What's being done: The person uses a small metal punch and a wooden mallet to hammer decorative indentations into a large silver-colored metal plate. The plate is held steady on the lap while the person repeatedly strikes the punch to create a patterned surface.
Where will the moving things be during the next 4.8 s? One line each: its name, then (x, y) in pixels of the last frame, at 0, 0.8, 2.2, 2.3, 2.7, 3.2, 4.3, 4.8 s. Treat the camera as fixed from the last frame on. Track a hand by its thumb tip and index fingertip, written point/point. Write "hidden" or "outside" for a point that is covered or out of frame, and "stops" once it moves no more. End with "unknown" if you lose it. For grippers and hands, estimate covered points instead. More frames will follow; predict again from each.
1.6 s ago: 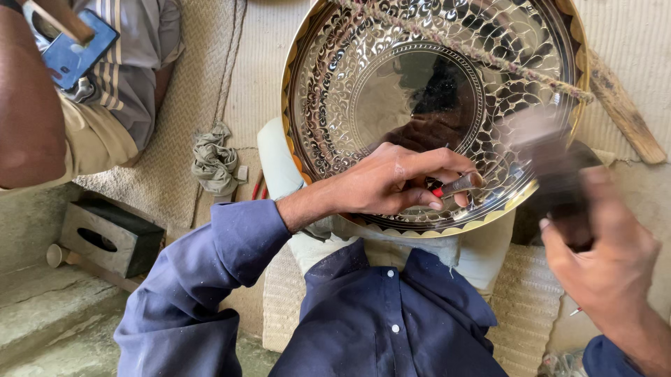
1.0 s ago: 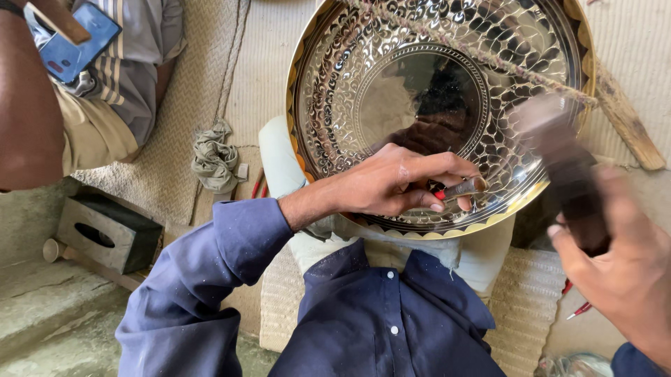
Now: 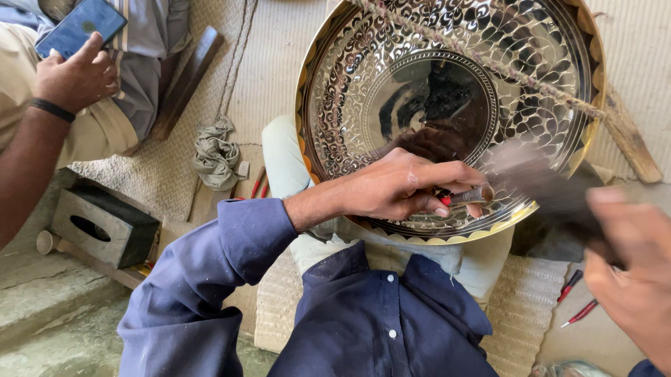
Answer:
small metal punch with red tape: (468, 196) (465, 180) (470, 193) (459, 194) (459, 194) (469, 180) (474, 196) (473, 197)
dark wooden mallet: (556, 197) (557, 196) (584, 178) (527, 190) (539, 196) (649, 192) (589, 208) (548, 200)
left hand: (450, 218)/(489, 179) (455, 206)/(484, 162) (449, 209)/(486, 178) (453, 212)/(484, 183) (455, 212)/(493, 183) (454, 205)/(484, 159) (455, 212)/(497, 180) (450, 203)/(500, 182)
right hand: (591, 247)/(606, 193) (591, 251)/(617, 211) (574, 230)/(638, 159) (567, 234)/(591, 172) (580, 241)/(598, 187) (594, 236)/(612, 228) (542, 248)/(632, 211) (551, 253)/(590, 205)

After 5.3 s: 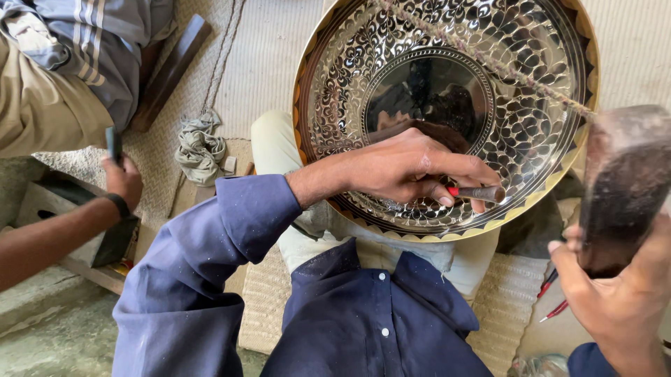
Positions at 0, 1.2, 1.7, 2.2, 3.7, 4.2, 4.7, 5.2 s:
small metal punch with red tape: (477, 193) (486, 184) (483, 196) (483, 199) (480, 198) (491, 191) (455, 138) (468, 152)
dark wooden mallet: (623, 188) (629, 212) (572, 208) (586, 217) (554, 229) (597, 217) (593, 258) (617, 219)
left hand: (451, 202)/(495, 179) (463, 201)/(509, 170) (457, 204)/(507, 186) (448, 196)/(509, 187) (449, 195)/(512, 184) (464, 201)/(511, 174) (459, 164)/(462, 120) (468, 175)/(476, 135)
right hand: (563, 245)/(596, 197) (567, 250)/(634, 227) (557, 241)/(637, 214) (571, 250)/(616, 220) (594, 271)/(619, 240) (572, 253)/(625, 220) (505, 247)/(556, 242) (556, 257)/(608, 239)

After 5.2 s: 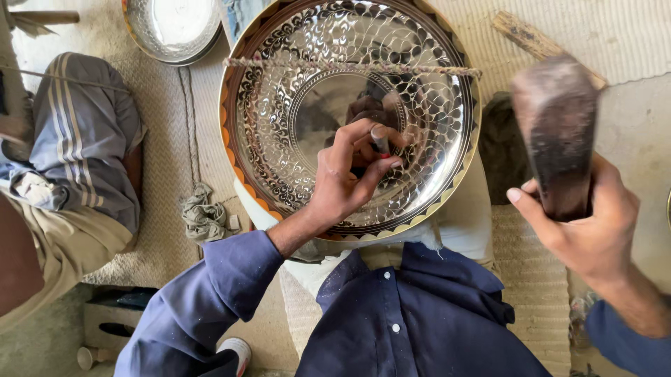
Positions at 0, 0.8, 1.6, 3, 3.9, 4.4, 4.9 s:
small metal punch with red tape: (381, 142) (390, 145) (387, 151) (386, 144) (394, 150) (392, 155) (395, 150)
dark wooden mallet: (558, 136) (577, 71) (453, 123) (520, 80) (490, 103) (458, 130) (530, 96)
left hand: (395, 160)/(375, 127) (396, 161)/(385, 133) (397, 161)/(384, 137) (393, 159)/(387, 128) (395, 167)/(390, 135) (397, 166)/(393, 136) (397, 169)/(390, 131)
right hand: (521, 195)/(558, 159) (532, 138)/(535, 103) (534, 127)/(482, 88) (544, 132)/(516, 85) (546, 141)/(516, 99) (533, 132)/(500, 108) (570, 152)/(578, 144)

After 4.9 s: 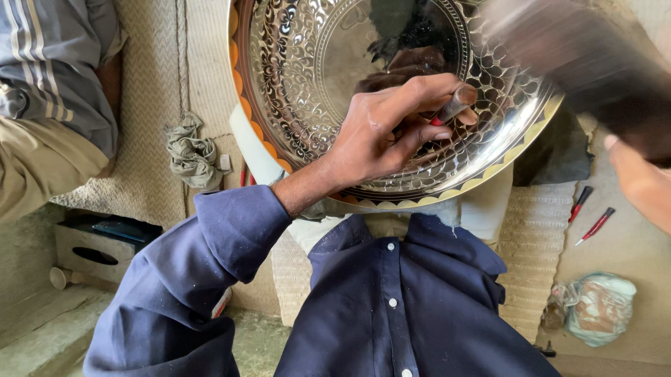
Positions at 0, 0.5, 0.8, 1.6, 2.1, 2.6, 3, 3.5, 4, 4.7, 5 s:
small metal punch with red tape: (452, 108) (452, 109) (451, 111) (419, 92) (429, 118) (428, 113) (429, 108) (432, 111) (432, 111) (421, 110) (416, 109)
dark wooden mallet: (592, 71) (647, 64) (570, 85) (561, 67) (579, 55) (527, 76) (549, 56) (561, 78) (642, 26) (551, 87) (540, 74)
left hand: (445, 134)/(456, 81) (444, 134)/(455, 86) (440, 135)/(458, 82) (425, 118)/(418, 69) (420, 134)/(427, 101) (422, 129)/(430, 84) (426, 131)/(430, 86) (414, 131)/(432, 87) (425, 135)/(432, 86) (423, 130)/(426, 86) (418, 127)/(423, 83)
right hand: (618, 144)/(630, 136) (623, 142)/(636, 138) (625, 141)/(638, 132) (618, 117)/(624, 82) (626, 118)/(627, 87) (609, 118)/(598, 92) (610, 129)/(601, 102) (635, 131)/(630, 92) (639, 135)/(637, 100) (631, 128)/(623, 77) (618, 122)/(643, 80)

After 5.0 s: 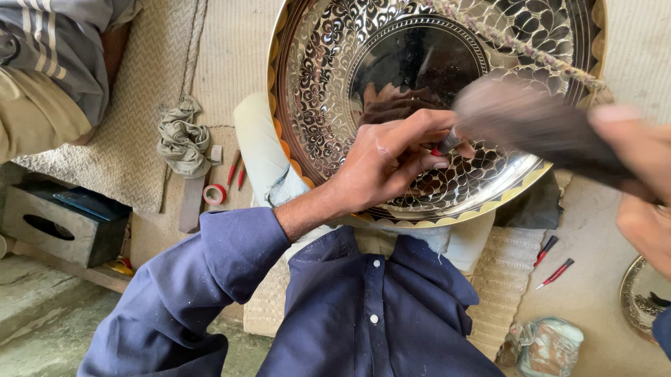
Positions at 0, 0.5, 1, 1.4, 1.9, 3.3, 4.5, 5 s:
small metal punch with red tape: (449, 141) (436, 116) (496, 198) (487, 226) (480, 225) (488, 215) (480, 221) (495, 199)
dark wooden mallet: (545, 131) (624, 188) (572, 286) (595, 344) (527, 254) (579, 246) (532, 240) (598, 219)
left hand: (444, 157)/(463, 119) (433, 147)/(447, 101) (470, 214)/(530, 189) (455, 228)/(522, 222) (450, 225)/(516, 223) (459, 219)/(518, 203) (454, 222)/(507, 224) (480, 222)/(526, 187)
right hand: (605, 186)/(631, 154) (558, 222)/(630, 197) (492, 291)/(538, 284) (529, 311)/(631, 337) (530, 288)/(576, 280) (564, 285)/(629, 254) (557, 282)/(614, 259) (512, 238)/(578, 232)

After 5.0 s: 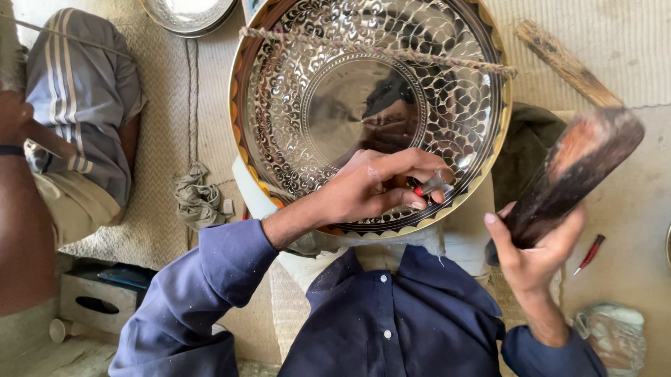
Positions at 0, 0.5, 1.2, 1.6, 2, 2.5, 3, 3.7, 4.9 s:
small metal punch with red tape: (433, 183) (435, 188) (429, 173) (430, 173) (429, 174) (432, 172) (431, 177) (420, 170) (441, 193)
dark wooden mallet: (568, 180) (518, 185) (513, 164) (516, 154) (512, 158) (557, 126) (509, 167) (537, 170) (520, 202)
left hand: (429, 206)/(452, 166) (425, 206)/(453, 164) (423, 195)/(440, 157) (418, 191)/(441, 154) (421, 193)/(438, 154) (423, 194)/(441, 153) (428, 200)/(440, 162) (425, 191)/(435, 155) (422, 202)/(461, 175)
right hand: (496, 218)/(554, 197) (540, 223)/(550, 191) (550, 206)/(569, 156) (554, 197)/(555, 126) (560, 200)/(551, 131) (549, 207)/(563, 132) (551, 209)/(556, 144) (527, 213)/(564, 152) (538, 242)/(565, 199)

